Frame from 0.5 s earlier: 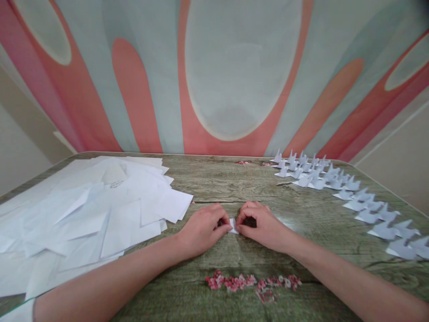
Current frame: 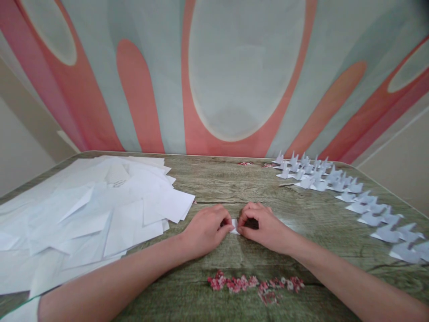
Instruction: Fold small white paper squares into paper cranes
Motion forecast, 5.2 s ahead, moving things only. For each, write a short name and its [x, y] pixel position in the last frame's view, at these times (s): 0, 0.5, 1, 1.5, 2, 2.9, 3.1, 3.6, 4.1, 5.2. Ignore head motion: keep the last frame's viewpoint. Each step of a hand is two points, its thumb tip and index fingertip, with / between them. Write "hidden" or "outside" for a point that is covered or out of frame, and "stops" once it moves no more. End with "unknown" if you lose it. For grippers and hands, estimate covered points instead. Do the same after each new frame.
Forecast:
left hand: [232, 228]/[230, 228] [231, 227]/[230, 228] [231, 227]/[231, 228] [230, 227]/[230, 219] [227, 226]/[228, 214] [225, 231]/[229, 227] [224, 236]/[228, 231] [222, 239]/[227, 229] [221, 238]/[233, 225] [229, 235]/[234, 220]
right hand: [240, 230]/[241, 230] [246, 230]/[238, 233] [252, 241]/[236, 237] [251, 243]/[235, 238] [248, 246]/[236, 240] [245, 241]/[230, 233] [245, 241]/[230, 233] [249, 241]/[235, 238] [249, 222]/[233, 217] [245, 236]/[238, 235]

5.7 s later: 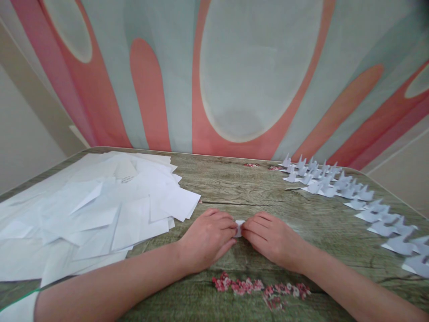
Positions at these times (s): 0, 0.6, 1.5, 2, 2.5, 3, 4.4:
left hand: [238, 241]/[240, 237] [236, 236]/[237, 239] [230, 249]/[239, 237] [231, 248]/[239, 239] [236, 238]/[243, 228] [232, 235]/[233, 236] [232, 237]/[242, 230]
right hand: [248, 239]/[242, 239] [244, 229]/[243, 232] [244, 227]/[243, 230] [244, 228]/[243, 229] [244, 228]/[244, 230] [246, 230]/[245, 231] [247, 233]/[246, 233]

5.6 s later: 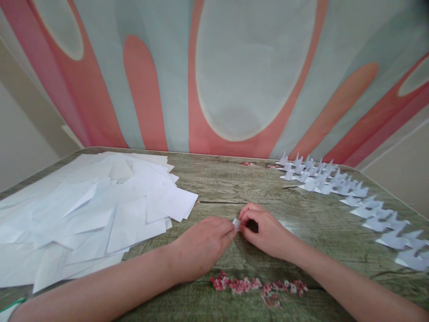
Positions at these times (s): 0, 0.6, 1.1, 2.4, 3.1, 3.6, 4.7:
left hand: [227, 245]/[239, 235] [230, 244]/[237, 237] [230, 243]/[238, 234] [230, 242]/[233, 231] [229, 234]/[236, 227] [235, 250]/[234, 229] [239, 225]/[233, 225]
right hand: [245, 228]/[244, 231] [245, 227]/[243, 225] [244, 226]/[241, 225] [247, 231]/[236, 225] [247, 229]/[236, 223] [247, 227]/[235, 224] [244, 224]/[244, 220]

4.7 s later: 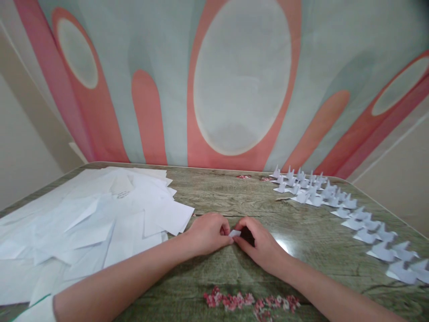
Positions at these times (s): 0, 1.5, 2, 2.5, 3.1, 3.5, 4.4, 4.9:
small folded white paper: [235, 233] [241, 224] [242, 222] [242, 219] [242, 223] [241, 222] [240, 227] [237, 224]
left hand: [233, 238]/[227, 239] [241, 230]/[237, 242] [241, 228]/[239, 241] [237, 222]/[236, 230] [236, 225]/[238, 228] [235, 223]/[237, 226] [237, 227]/[238, 228] [236, 222]/[234, 225]
right hand: [238, 237]/[238, 233] [243, 222]/[242, 225] [243, 224]/[244, 233] [248, 217]/[246, 223] [244, 225]/[245, 227] [242, 227]/[242, 224] [243, 229]/[237, 230] [241, 225]/[239, 229]

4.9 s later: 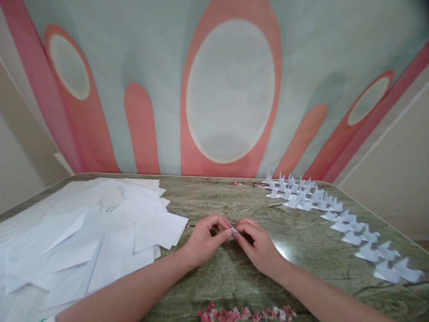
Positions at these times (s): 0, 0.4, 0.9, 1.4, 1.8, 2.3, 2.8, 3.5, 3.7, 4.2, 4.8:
small folded white paper: [232, 233] [231, 243] [233, 236] [234, 235] [234, 234] [234, 232] [234, 233] [235, 232] [233, 229] stops
left hand: [231, 232]/[229, 235] [235, 235]/[232, 237] [232, 235]/[232, 232] [232, 233]/[231, 234] [233, 231]/[230, 232] [231, 229]/[231, 225] [231, 231]/[229, 230] [235, 241]/[241, 229] [235, 237]/[239, 225] stops
right hand: [236, 235]/[234, 239] [234, 239]/[236, 248] [236, 234]/[236, 243] [237, 232]/[237, 241] [237, 233]/[237, 241] [239, 232]/[239, 225] [239, 231]/[241, 230] [240, 228]/[239, 228] [241, 229]/[238, 225] stops

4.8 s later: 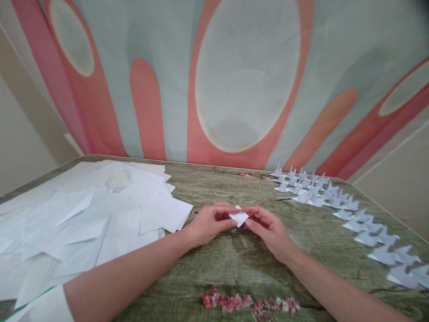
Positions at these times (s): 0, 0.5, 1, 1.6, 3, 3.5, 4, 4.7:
left hand: [240, 224]/[243, 214] [240, 225]/[244, 214] [239, 229]/[244, 214] [241, 231]/[243, 214] [242, 231]/[242, 209] [241, 231]/[241, 207] [236, 225]/[242, 207] [231, 225]/[240, 221]
right hand: [246, 221]/[242, 214] [246, 220]/[242, 214] [245, 221]/[243, 215] [244, 223]/[244, 219] [244, 222]/[244, 222] [245, 220]/[245, 220] [243, 225]/[243, 224] [243, 228]/[240, 220]

